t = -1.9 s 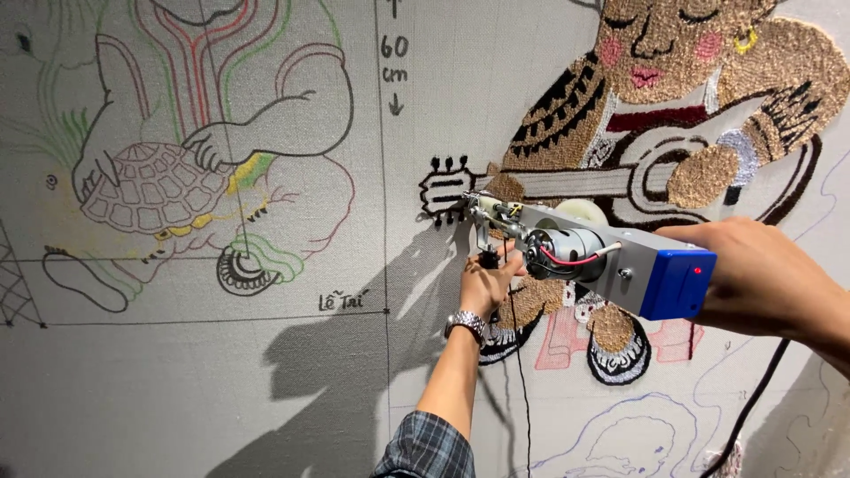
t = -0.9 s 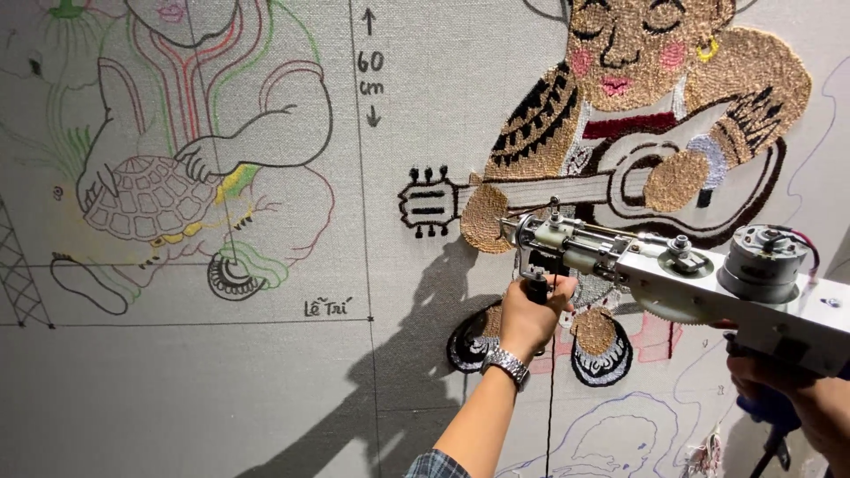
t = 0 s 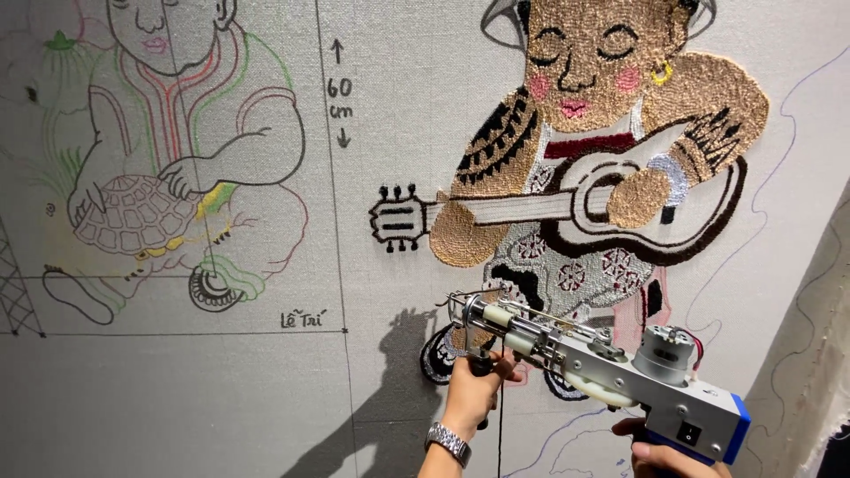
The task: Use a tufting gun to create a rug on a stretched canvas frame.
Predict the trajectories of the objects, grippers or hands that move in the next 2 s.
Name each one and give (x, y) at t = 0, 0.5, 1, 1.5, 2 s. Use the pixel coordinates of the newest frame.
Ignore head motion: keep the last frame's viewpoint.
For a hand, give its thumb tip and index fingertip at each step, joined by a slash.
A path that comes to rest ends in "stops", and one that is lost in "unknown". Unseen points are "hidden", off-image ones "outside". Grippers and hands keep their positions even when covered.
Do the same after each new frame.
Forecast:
grey and blue tufting gun: (604, 372) (624, 380) stops
left hand: (512, 354)/(512, 367) (525, 371)/(524, 376) (528, 375)/(529, 380) (531, 379)/(534, 383) (534, 377)/(535, 390)

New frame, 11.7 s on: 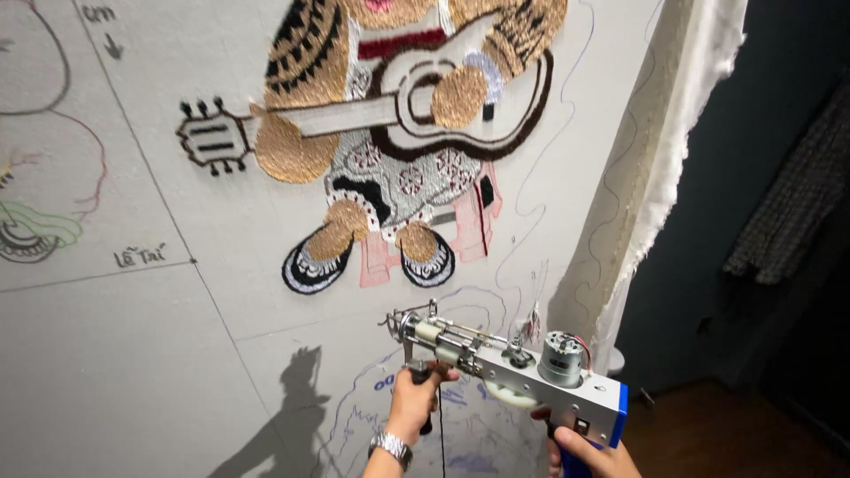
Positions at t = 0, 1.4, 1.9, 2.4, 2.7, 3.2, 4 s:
grey and blue tufting gun: (518, 378) outside outside outside outside outside outside
left hand: (441, 365)/(448, 373) outside outside outside outside outside outside
right hand: (560, 431)/(548, 413) outside unknown

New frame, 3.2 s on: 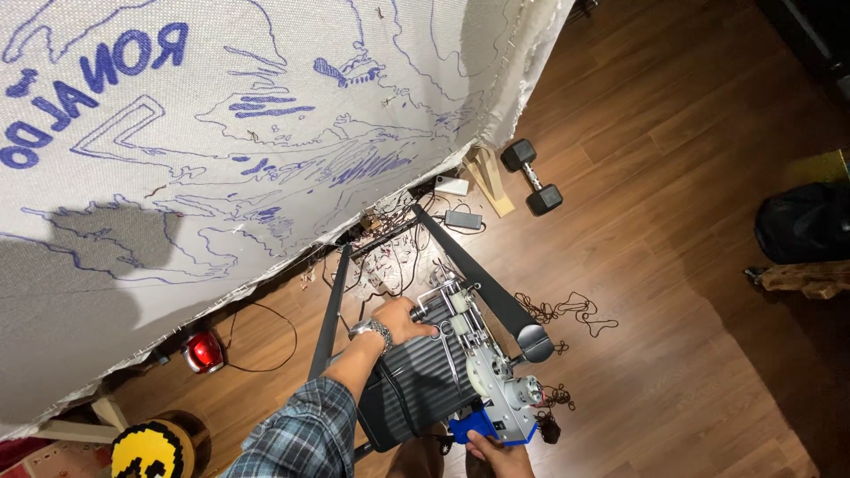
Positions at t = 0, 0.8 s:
left hand: (437, 335)/(412, 319) (422, 327)/(413, 298)

